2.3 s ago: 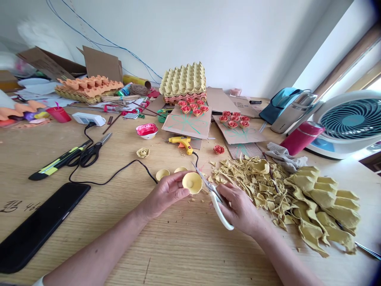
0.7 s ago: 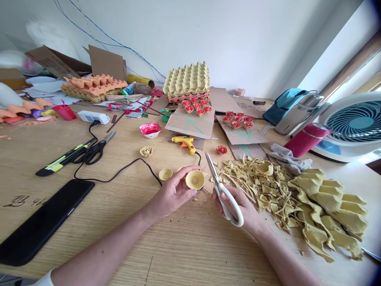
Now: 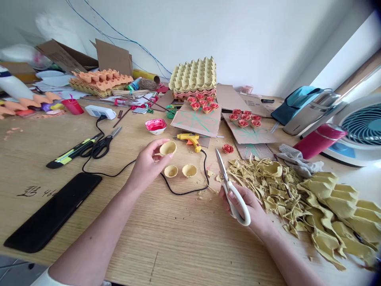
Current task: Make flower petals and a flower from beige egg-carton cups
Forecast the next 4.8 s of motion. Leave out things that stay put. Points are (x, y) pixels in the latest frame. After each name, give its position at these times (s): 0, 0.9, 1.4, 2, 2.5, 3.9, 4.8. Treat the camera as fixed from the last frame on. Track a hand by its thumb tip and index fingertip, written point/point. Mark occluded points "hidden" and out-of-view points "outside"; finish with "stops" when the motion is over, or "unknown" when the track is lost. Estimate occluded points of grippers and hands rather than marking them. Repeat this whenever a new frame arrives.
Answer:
white-handled scissors: (229, 187) (227, 186) (226, 188) (227, 189) (224, 187) (226, 186) (230, 178)
beige egg-carton cup: (168, 149) (175, 159) (174, 159) (175, 159) (178, 159) (188, 165) (211, 192)
small beige egg-carton cup: (171, 172) (171, 172) (171, 172) (168, 170) (172, 154) (185, 159) (214, 189)
left hand: (173, 152)/(170, 142) (177, 163)/(175, 155) (177, 161)/(173, 153) (172, 177)/(169, 165) (177, 161)/(174, 152) (195, 171)/(194, 157) (216, 200)/(223, 178)
right hand: (226, 192)/(223, 201) (225, 194)/(223, 204) (223, 196)/(223, 207) (222, 196)/(223, 206) (223, 196)/(224, 209) (223, 195)/(222, 205) (221, 190)/(224, 196)

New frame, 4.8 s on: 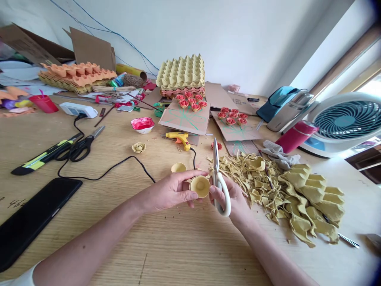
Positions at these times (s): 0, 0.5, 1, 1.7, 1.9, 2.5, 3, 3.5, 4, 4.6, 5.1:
beige egg-carton cup: (199, 189) (199, 188) (195, 189) (195, 190) (196, 192) (201, 191) (202, 190) (201, 189) (172, 156) (166, 159) hidden
small beige egg-carton cup: (200, 187) (201, 186) (202, 190) (202, 191) (203, 192) (202, 190) (202, 189) (202, 188) (172, 155) (166, 158) (166, 157)
left hand: (204, 197)/(211, 175) (203, 202)/(206, 178) (204, 207)/(207, 180) (203, 208)/(209, 182) (205, 209)/(212, 185) (203, 197)/(212, 182) (202, 191)/(210, 180) (204, 198)/(210, 180) (176, 162)/(174, 149) (167, 159)/(169, 150) (184, 176)/(185, 162)

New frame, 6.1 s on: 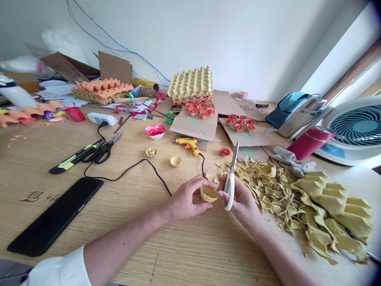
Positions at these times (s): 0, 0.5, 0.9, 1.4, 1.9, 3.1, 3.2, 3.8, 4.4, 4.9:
white-handled scissors: (231, 176) (230, 178) (231, 177) (238, 176) (224, 184) (215, 188) (216, 188) stops
wide beige egg-carton cup: (209, 193) (209, 190) (210, 192) (214, 191) (204, 177) (202, 183) (202, 183) (201, 182) (201, 180) (204, 184)
left hand: (212, 206)/(215, 192) (214, 199)/(215, 182) (208, 187)/(214, 186) (211, 195)/(217, 180) (203, 184)/(205, 165) (206, 193)/(201, 176) (207, 194)/(201, 176) (205, 194)/(200, 175) (205, 192)/(201, 175) (206, 197)/(204, 180)
right hand: (218, 192)/(219, 182) (215, 198)/(216, 186) (216, 197)/(217, 187) (223, 191)/(224, 182) (219, 197)/(223, 196) (216, 206)/(219, 196) (215, 206)/(220, 198) (219, 203)/(226, 203) stops

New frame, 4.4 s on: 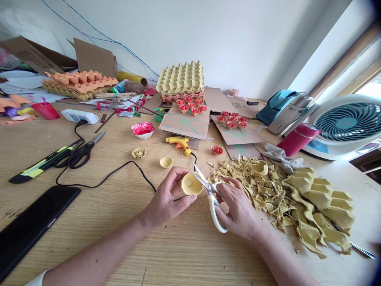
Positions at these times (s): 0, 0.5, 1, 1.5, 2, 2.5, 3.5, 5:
left hand: (196, 196)/(192, 178) (198, 201)/(195, 183) (195, 197)/(192, 178) (197, 200)/(193, 184) (197, 200)/(193, 184) (192, 191)/(195, 174) (196, 200)/(198, 182) (187, 190)/(195, 179)
right hand: (211, 203)/(218, 205) (213, 206)/(218, 205) (214, 206)/(224, 209) (213, 202)/(218, 202) (213, 205)/(222, 207) (213, 202)/(225, 208) (213, 206)/(221, 204) (213, 206)/(220, 207)

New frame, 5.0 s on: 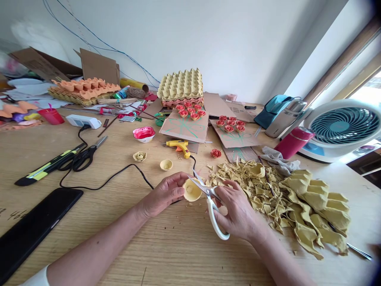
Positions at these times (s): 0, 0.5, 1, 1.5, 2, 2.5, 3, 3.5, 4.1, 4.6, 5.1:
wide beige egg-carton cup: (192, 190) (190, 182) (193, 187) (193, 186) (192, 182) (194, 188) (191, 185) (195, 192) (191, 189) (193, 195) (189, 193)
left hand: (186, 191)/(194, 181) (187, 191)/(190, 172) (194, 200)/(194, 180) (192, 197)/(195, 178) (189, 189)/(191, 175) (190, 193)/(195, 180) (184, 186)/(189, 175) (191, 193)/(196, 184) (184, 184)/(190, 180) (188, 188)/(195, 184) (185, 182)/(193, 184)

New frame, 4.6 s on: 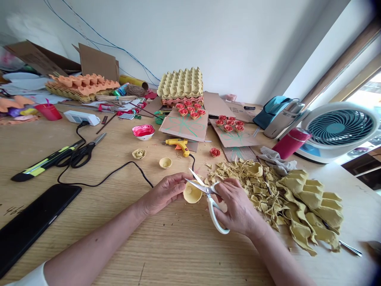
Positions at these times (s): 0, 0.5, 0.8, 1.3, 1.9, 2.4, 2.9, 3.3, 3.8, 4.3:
white-handled scissors: (209, 191) (209, 192) (208, 193) (211, 192) (225, 180) (253, 172) (215, 186) (210, 190) (214, 187) (213, 186)
wide beige egg-carton cup: (192, 192) (188, 190) (191, 195) (192, 190) (191, 185) (187, 182) (189, 184) (190, 183) (186, 180) (185, 179)
left hand: (187, 185)/(195, 182) (184, 180)/(192, 181) (188, 185)/(195, 187) (188, 193)/(194, 186) (186, 189)/(194, 176) (192, 195)/(195, 174) (195, 197)/(196, 177) (194, 197)/(195, 176) (194, 194)/(195, 172) (193, 189)/(193, 170)
right hand: (212, 205)/(219, 204) (211, 204)/(221, 208) (211, 206)/(217, 204) (213, 204)/(222, 207) (220, 187)/(230, 196) (263, 166)/(245, 179) (214, 194)/(216, 204) (211, 198)/(222, 206) (211, 195)/(217, 203) (211, 195)/(216, 203)

